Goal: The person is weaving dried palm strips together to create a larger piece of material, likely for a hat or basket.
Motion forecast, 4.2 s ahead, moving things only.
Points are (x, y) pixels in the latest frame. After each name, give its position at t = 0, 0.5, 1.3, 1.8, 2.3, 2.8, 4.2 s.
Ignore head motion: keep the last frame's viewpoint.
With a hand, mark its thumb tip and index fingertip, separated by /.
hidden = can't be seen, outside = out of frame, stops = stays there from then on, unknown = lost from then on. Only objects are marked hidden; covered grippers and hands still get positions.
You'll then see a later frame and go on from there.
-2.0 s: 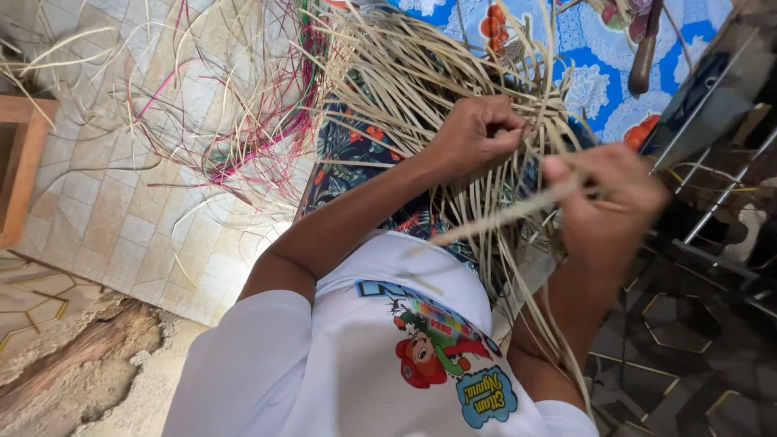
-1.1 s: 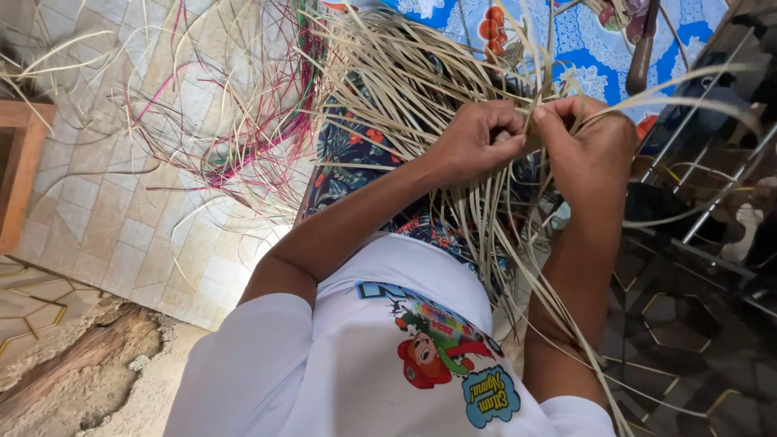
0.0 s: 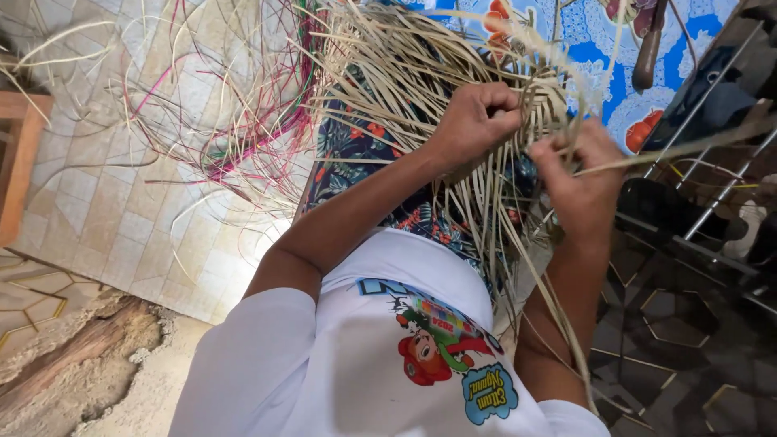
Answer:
partly woven bunch of dried palm strips: (486, 92) (494, 95) (495, 94) (495, 93) (500, 90) (515, 89) (492, 95)
left hand: (519, 122)/(514, 134) (533, 121)/(532, 126) (537, 106)/(530, 96) (533, 112)/(540, 91) (532, 104)/(541, 95) (548, 110)/(537, 115) (514, 110)/(507, 107)
right hand: (539, 140)/(545, 152) (747, 257)/(726, 250) (550, 134)/(543, 118) (542, 114)/(538, 101) (535, 103)/(549, 116) (376, 157)/(371, 155) (514, 141)/(511, 161)

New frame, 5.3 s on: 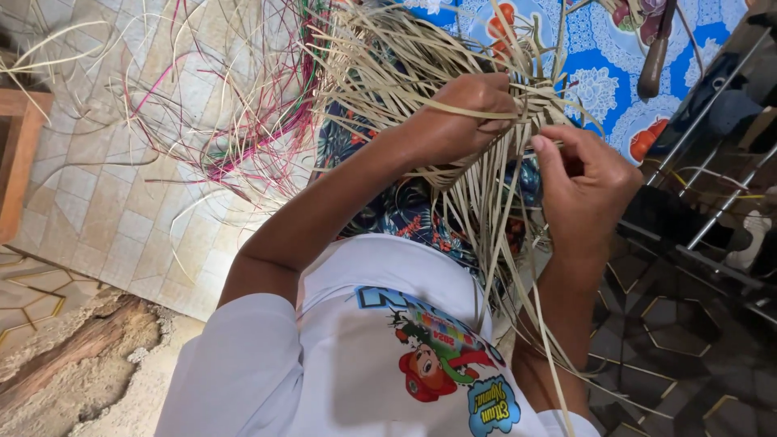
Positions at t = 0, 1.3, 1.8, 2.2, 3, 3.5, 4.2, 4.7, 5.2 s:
partly woven bunch of dried palm strips: (488, 100) (490, 135) (487, 142) (484, 138) (473, 140) (475, 146) (489, 158) stops
left hand: (511, 116)/(489, 137) (521, 170)/(522, 175) (515, 177)/(517, 185) (524, 174)/(524, 178) (520, 168)/(526, 173) (518, 179)/(514, 190) (532, 190)/(531, 198) (532, 197)/(525, 200) (527, 182)/(518, 192)
right hand: (535, 136)/(541, 129) (535, 205)/(532, 193) (551, 207)/(548, 207) (527, 202)/(522, 210) (542, 154)/(551, 148) (539, 141)/(557, 168) (554, 221)/(561, 240) (543, 204)/(536, 210) (585, 196)/(576, 208)

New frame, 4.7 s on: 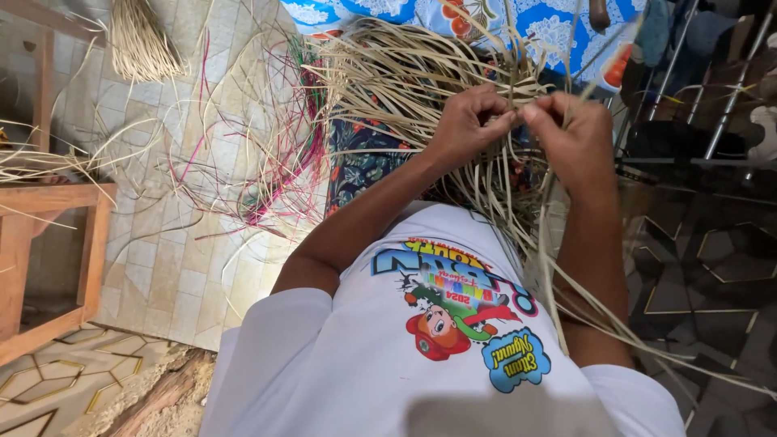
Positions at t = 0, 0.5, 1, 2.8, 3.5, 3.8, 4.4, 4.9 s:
left hand: (515, 116)/(511, 122) (507, 106)/(503, 117) (502, 95)/(501, 106) (507, 83)/(500, 99) (527, 85)/(514, 85) (514, 88)/(513, 80) (509, 84)/(505, 75) (505, 88)/(501, 88)
right hand: (523, 113)/(520, 123) (543, 77)/(540, 90) (516, 117)/(523, 125) outside (522, 97)/(520, 81) (520, 91)/(508, 79) (511, 82)/(506, 69) (506, 80)/(509, 80)

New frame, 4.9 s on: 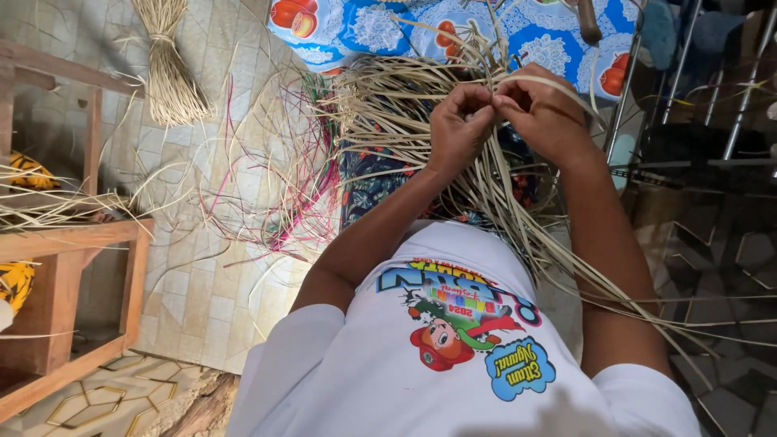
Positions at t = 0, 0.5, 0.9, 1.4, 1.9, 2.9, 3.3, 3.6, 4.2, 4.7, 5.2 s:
partly woven bunch of dried palm strips: (454, 100) (454, 99) (461, 94) (450, 94) (444, 99) (439, 101) (437, 102) (429, 100) (429, 105) stops
left hand: (495, 105)/(491, 105) (494, 103)/(494, 105) (504, 101)/(499, 102) (497, 103)/(491, 124) (454, 100)/(468, 105) (470, 112)/(473, 120) (472, 115)/(474, 123) (469, 116)/(475, 126) (472, 121)/(470, 134) (476, 117)/(481, 118) (474, 118)/(478, 121)
right hand: (495, 98)/(498, 97) (500, 112)/(506, 113) (384, 157)/(398, 161) (381, 226)/(387, 222) (501, 116)/(515, 141) (481, 124)/(480, 133) (483, 127)/(487, 136) (470, 106)/(467, 91) (465, 140)/(465, 137) (479, 139)/(485, 145) (479, 137)/(482, 142)

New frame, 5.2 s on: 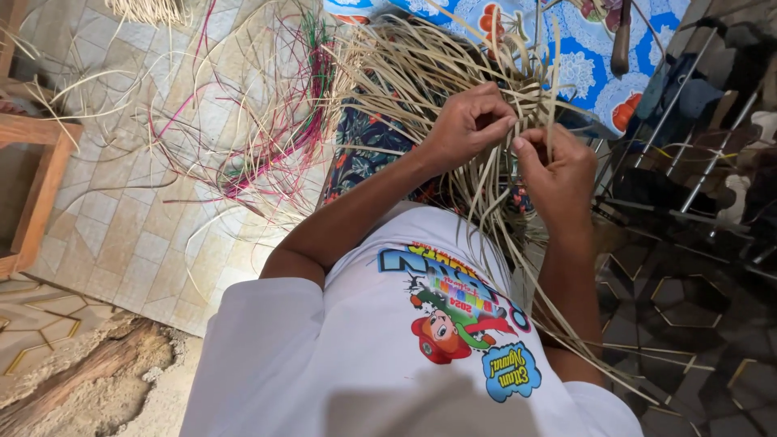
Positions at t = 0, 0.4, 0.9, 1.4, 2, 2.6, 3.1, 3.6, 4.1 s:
left hand: (513, 119)/(515, 124) (511, 122)/(515, 129) (510, 117)/(514, 122) (511, 113)/(514, 117) (524, 114)/(519, 123) (519, 114)/(520, 121) (519, 111)/(516, 120) (521, 109)/(507, 121) (531, 106)/(525, 114)
right hand: (515, 141)/(516, 147) (519, 101)/(521, 121) (518, 100)/(523, 91) (512, 140)/(519, 152) (519, 144)/(526, 143) (560, 96)/(553, 107) (546, 121)/(558, 117) (533, 89)/(558, 101) (670, 202)/(665, 207)

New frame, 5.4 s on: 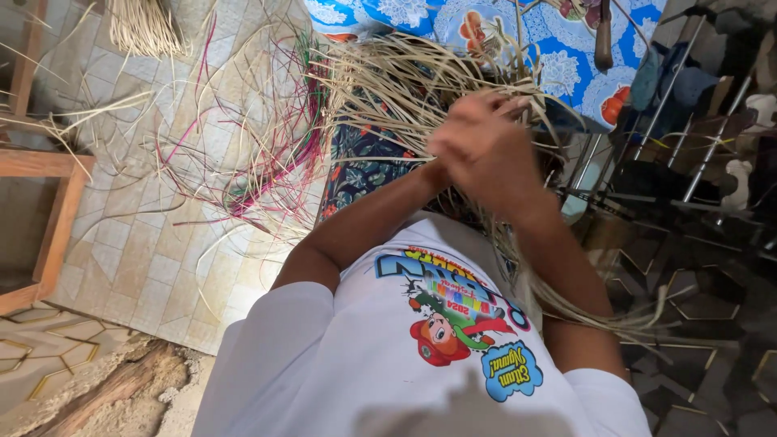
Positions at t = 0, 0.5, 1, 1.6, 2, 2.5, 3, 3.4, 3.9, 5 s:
partly woven bunch of dried palm strips: (469, 92) (468, 97) (468, 99) (461, 99) (459, 102) (455, 102) (436, 102) (436, 103) (443, 104) (447, 103)
left hand: (499, 102)/(495, 123) (515, 111)/(499, 129) (491, 106)/(502, 112) (488, 116)/(489, 112) (492, 120)/(493, 125) (489, 121)/(489, 131) (481, 127)/(493, 125) (486, 128)/(491, 129) (493, 126)/(489, 139) (495, 119)/(501, 121)
right hand: (436, 139)/(439, 140) (378, 185)/(391, 190) (514, 111)/(531, 156) (485, 138)/(509, 172) (496, 131)/(493, 144) (496, 131)/(492, 138) (483, 111)/(485, 105) (485, 134)/(492, 137) (534, 132)/(538, 152) (504, 100)/(507, 97)

